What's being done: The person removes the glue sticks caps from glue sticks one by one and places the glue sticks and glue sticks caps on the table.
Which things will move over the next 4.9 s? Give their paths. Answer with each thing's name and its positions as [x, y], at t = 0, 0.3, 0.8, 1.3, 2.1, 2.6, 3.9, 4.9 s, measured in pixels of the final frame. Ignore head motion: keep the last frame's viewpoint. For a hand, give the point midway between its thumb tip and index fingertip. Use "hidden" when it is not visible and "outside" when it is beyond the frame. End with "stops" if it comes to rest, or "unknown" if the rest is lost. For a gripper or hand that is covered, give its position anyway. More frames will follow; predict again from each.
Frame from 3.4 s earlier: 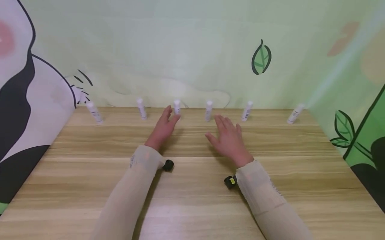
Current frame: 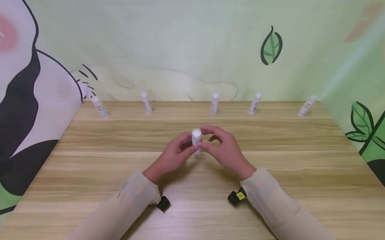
white glue stick: [197, 143] [199, 148] [200, 150] [200, 150] [200, 151] [200, 150] [182, 136] [173, 132]
translucent glue stick cap: [197, 134] [199, 139] [200, 141] [201, 141] [205, 135] [204, 136] [204, 137] [192, 137]
left hand: [198, 140] [199, 145] [201, 147] [201, 147] [202, 147] [201, 147] [183, 135] [174, 130]

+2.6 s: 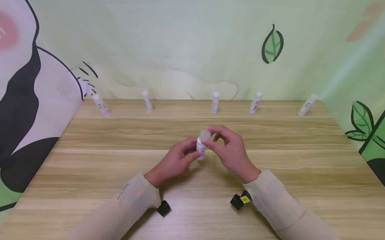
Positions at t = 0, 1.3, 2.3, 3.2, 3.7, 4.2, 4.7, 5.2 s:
white glue stick: [200, 149] [182, 135] [174, 130] stops
translucent glue stick cap: [205, 135] [205, 135] [193, 135] stops
left hand: [201, 145] [183, 133] [175, 128] [170, 127] [152, 115] [145, 105] [149, 101] [151, 103]
right hand: [201, 135] [201, 135] [190, 134] stops

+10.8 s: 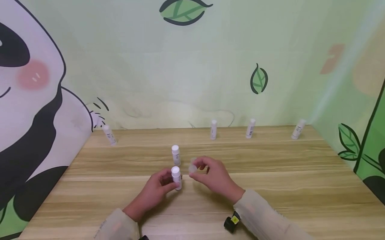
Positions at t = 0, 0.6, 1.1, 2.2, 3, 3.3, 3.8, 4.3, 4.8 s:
white glue stick: [177, 179] [175, 171] [175, 171] [175, 168] stops
white glue stick: [110, 135] [110, 135] [110, 135] [110, 135] [110, 135] [110, 133] [111, 134] [114, 135] [127, 138]
translucent glue stick cap: [106, 128] [106, 128] [106, 128] [106, 128] [106, 128] [107, 127] [108, 127] [111, 128] [123, 131]
left hand: [180, 174] [178, 167] [178, 168] [132, 145] [113, 137] [116, 133] [116, 132] [119, 133] [130, 135]

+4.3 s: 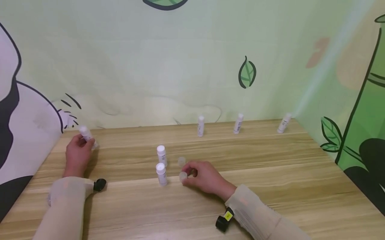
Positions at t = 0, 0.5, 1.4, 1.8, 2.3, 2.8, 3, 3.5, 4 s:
white glue stick: [88, 137] [103, 140] [139, 167] [152, 179] [166, 185] [172, 190] [172, 191] [173, 192] [166, 190]
translucent glue stick cap: [84, 130] [98, 133] [134, 159] [149, 170] [165, 177] [172, 183] [172, 183] [174, 178] [183, 164]
left hand: [96, 134] [109, 136] [143, 161] [155, 173] [168, 179] [174, 184] [174, 183] [175, 184] [168, 184]
right hand: [182, 173] [180, 171] [175, 170] [173, 170] [169, 174] [166, 177] [166, 176] [168, 171] [177, 160]

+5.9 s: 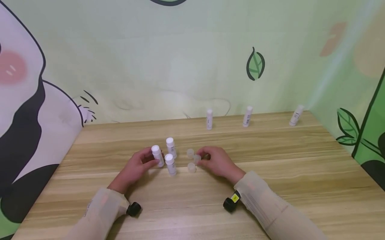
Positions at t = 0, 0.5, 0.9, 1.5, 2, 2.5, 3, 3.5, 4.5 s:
left hand: [161, 154] [161, 154] [158, 148] [158, 141] [186, 139] [207, 123] [205, 115] [206, 115] [209, 117]
right hand: [194, 156] [194, 156] [194, 156] [194, 156] [194, 156] [196, 157] [197, 157] [202, 156] [205, 157]

